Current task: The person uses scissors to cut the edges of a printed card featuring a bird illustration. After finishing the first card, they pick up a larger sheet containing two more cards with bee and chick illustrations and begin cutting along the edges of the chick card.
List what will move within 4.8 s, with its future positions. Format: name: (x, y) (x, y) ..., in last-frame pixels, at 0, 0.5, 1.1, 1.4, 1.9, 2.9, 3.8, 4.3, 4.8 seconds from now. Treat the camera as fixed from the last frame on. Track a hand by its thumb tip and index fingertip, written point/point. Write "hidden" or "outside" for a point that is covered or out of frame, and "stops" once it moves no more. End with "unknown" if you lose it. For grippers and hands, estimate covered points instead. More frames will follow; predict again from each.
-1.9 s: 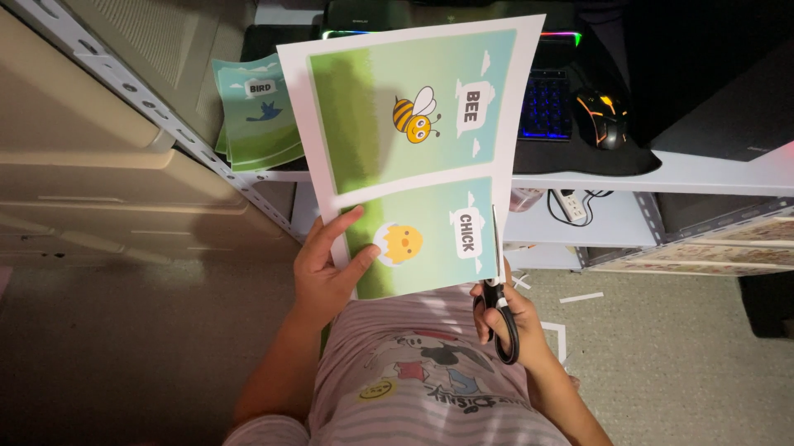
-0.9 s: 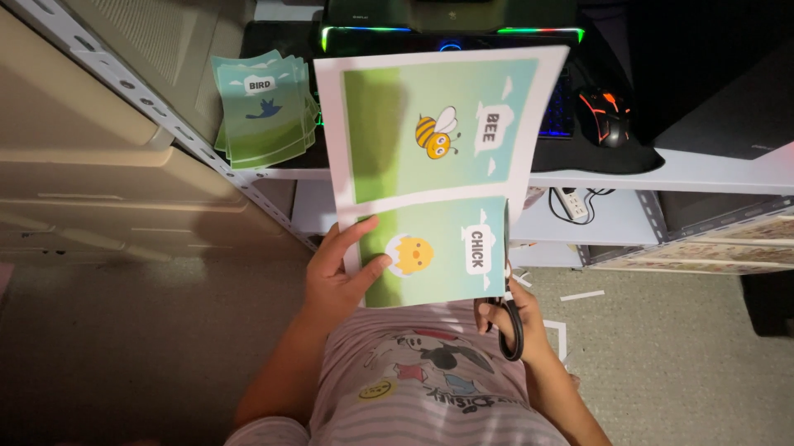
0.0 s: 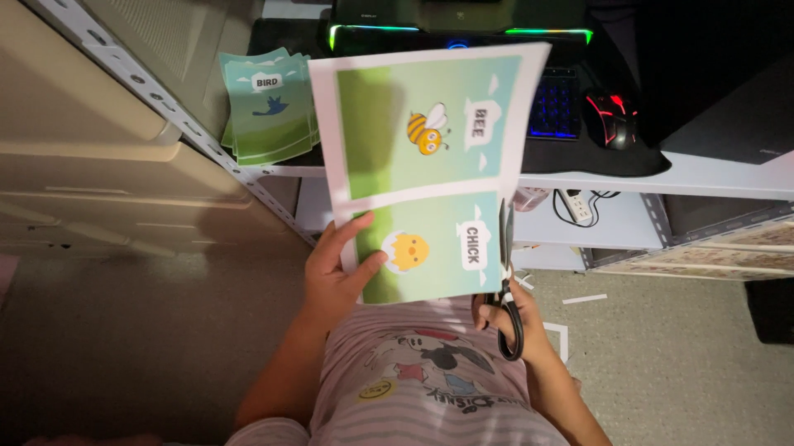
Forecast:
black-handled scissors: (505, 290) (582, 247) (589, 246) (582, 249) (527, 306) (500, 275) stops
printed chick card: (427, 248) (421, 261) (439, 207) (431, 215) (400, 194) (410, 222) (420, 227) (419, 226) (410, 220)
printed bee card: (428, 128) (479, 151) (553, 154) (536, 157) (504, 104) (521, 128) stops
left hand: (381, 255)/(365, 217) (386, 254)/(390, 212) (422, 259)/(349, 203) (430, 252)/(377, 197) (409, 227)/(397, 194) (428, 263)/(407, 233) (435, 271)/(414, 239) (436, 271)/(412, 238) (429, 258)/(406, 228)
right hand: (475, 304)/(473, 300) (548, 264)/(550, 236) (552, 227)/(572, 226) (543, 219)/(559, 233) (506, 329)/(498, 294) (494, 314)/(484, 253) (501, 310)/(493, 251) (500, 307)/(494, 240) (503, 311)/(474, 264)

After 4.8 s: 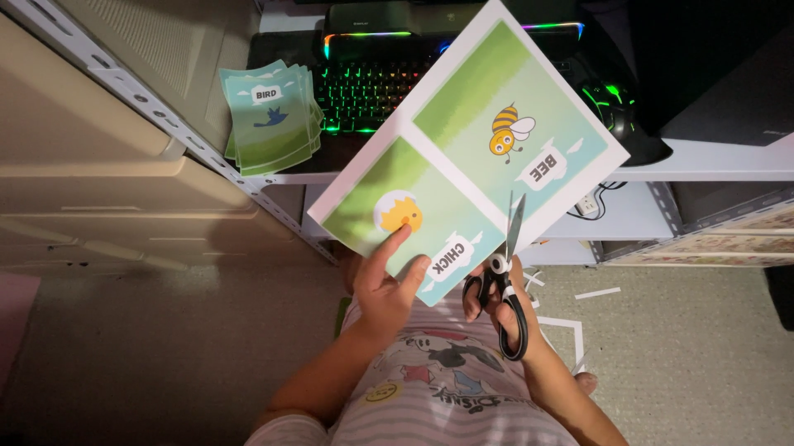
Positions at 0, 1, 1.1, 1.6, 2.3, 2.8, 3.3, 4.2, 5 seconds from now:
black-handled scissors: (502, 273) (497, 279) (497, 279) (495, 282) (490, 287) stops
printed chick card: (411, 223) (411, 203) (411, 203) (412, 199) (412, 194) (413, 194) (413, 194) (418, 202) (418, 201)
printed bee card: (509, 126) (530, 142) (530, 142) (538, 149) (542, 162) (538, 162) (534, 164) (534, 173) (530, 172)
left hand: (431, 259)/(407, 231) (415, 240)/(397, 207) (416, 241)/(397, 208) (412, 236)/(391, 198) (406, 230)/(387, 187) (406, 231)/(386, 188) (406, 230)/(388, 186) (418, 241)/(402, 190) (420, 243)/(402, 190)
right hand: (507, 309)/(477, 264) (502, 318)/(469, 279) (501, 318)/(469, 279) (501, 322)/(469, 285) (496, 326)/(468, 292) (495, 323)/(469, 294) (488, 320)/(469, 296) (489, 323)/(463, 298) (482, 321)/(462, 298)

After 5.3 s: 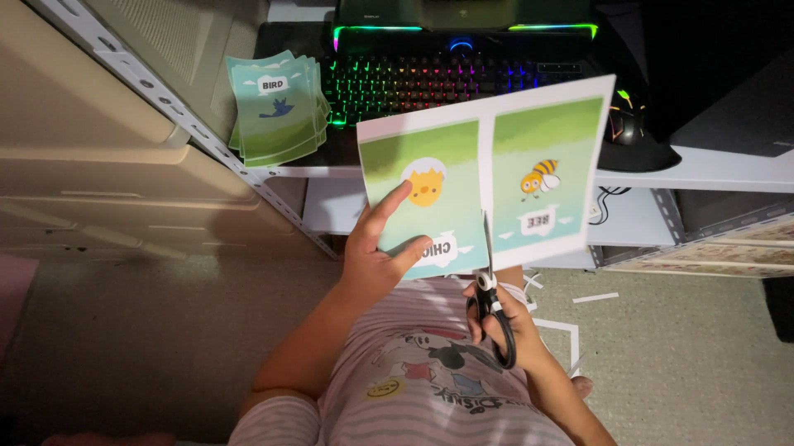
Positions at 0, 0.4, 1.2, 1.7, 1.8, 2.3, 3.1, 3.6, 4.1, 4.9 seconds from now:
black-handled scissors: (489, 287) (496, 290) (498, 291) (498, 291) (498, 295) (496, 299) (512, 304) (513, 303) (515, 302) (513, 296)
printed chick card: (426, 198) (438, 214) (441, 225) (436, 228) (432, 241) (415, 268) (428, 277) (429, 277) (435, 283) (441, 291)
printed bee card: (542, 176) (565, 198) (566, 210) (560, 210) (550, 208) (534, 218) (550, 228) (550, 227) (553, 233) (563, 248)
left hand: (427, 240)/(409, 187) (433, 253)/(418, 200) (438, 261)/(417, 205) (423, 255)/(401, 203) (405, 233)/(381, 184) (440, 227)/(492, 198) (452, 233)/(494, 216) (453, 233)/(496, 218) (459, 243)/(502, 225) (464, 251)/(509, 233)
right hand: (487, 322)/(464, 296) (492, 315)/(466, 289) (492, 309)/(467, 287) (487, 309)/(469, 287) (485, 316)/(467, 296) (498, 337)/(494, 332) (514, 336)/(503, 334) (504, 331)/(515, 344) (509, 329)/(502, 329) (512, 326)/(489, 285)

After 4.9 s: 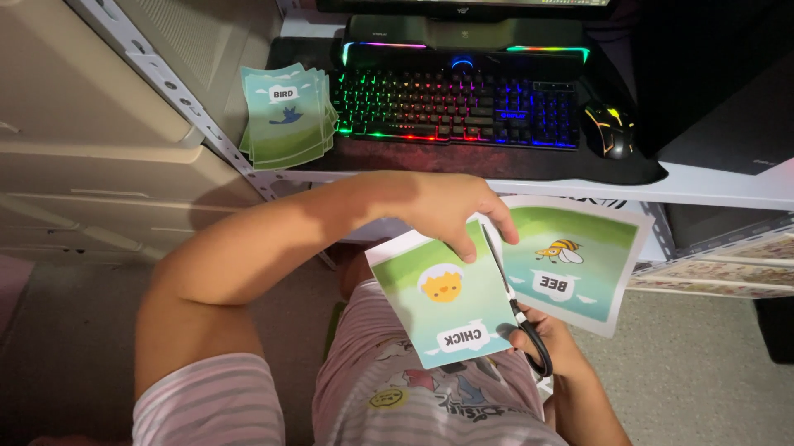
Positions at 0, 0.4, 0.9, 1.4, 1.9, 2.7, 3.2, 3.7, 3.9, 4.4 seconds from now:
black-handled scissors: (515, 306) (514, 306) (513, 305) (516, 323) (569, 281) (660, 295) (651, 291) (576, 314) (499, 326) (513, 321)
printed chick card: (447, 297) (445, 300) (448, 298) (434, 279) (441, 304) (478, 272) (460, 281) (402, 266) (406, 267) (427, 305)
printed bee card: (564, 258) (570, 268) (576, 278) (567, 252) (524, 289) (548, 296) (494, 320) (267, 361) (273, 389) outside
left hand: (470, 259)/(513, 243) (471, 266)/(514, 248) (472, 268)/(517, 253) (454, 238)/(490, 218) (452, 295)/(462, 303) (410, 260)/(427, 203) (433, 267)/(432, 267) (387, 223)/(398, 224) (387, 224)/(402, 227) (403, 261)/(416, 266)
right hand: (514, 335)/(491, 295) (516, 337)/(496, 287) (509, 333)/(497, 284) (508, 345)/(498, 322) (525, 285)/(566, 250) (611, 289)/(655, 270) (602, 288)/(638, 259) (557, 334)/(551, 296) (494, 359)/(476, 323) (508, 355)/(486, 323)

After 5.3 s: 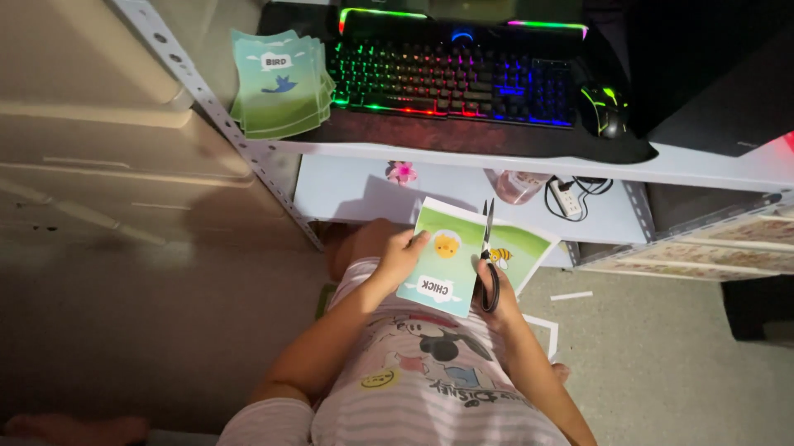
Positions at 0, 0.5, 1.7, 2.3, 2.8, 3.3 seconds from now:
black-handled scissors: (485, 260) (479, 262) (572, 236) (578, 255) (534, 265) (539, 265)
printed chick card: (443, 259) (432, 249) (466, 259) (457, 199) (468, 220) (471, 221)
printed bee card: (515, 255) (513, 277) (513, 277) (513, 277) hidden hidden
left hand: (427, 234)/(424, 237) (427, 229)/(414, 228) (444, 253)/(455, 237) (418, 215)/(408, 221) (425, 245)/(412, 248) (426, 246)/(427, 245)
right hand: (473, 259)/(466, 268) (481, 259)/(473, 280) (522, 251)/(556, 225) (540, 283)/(549, 236) (522, 305)/(516, 249) (522, 307)/(509, 273)

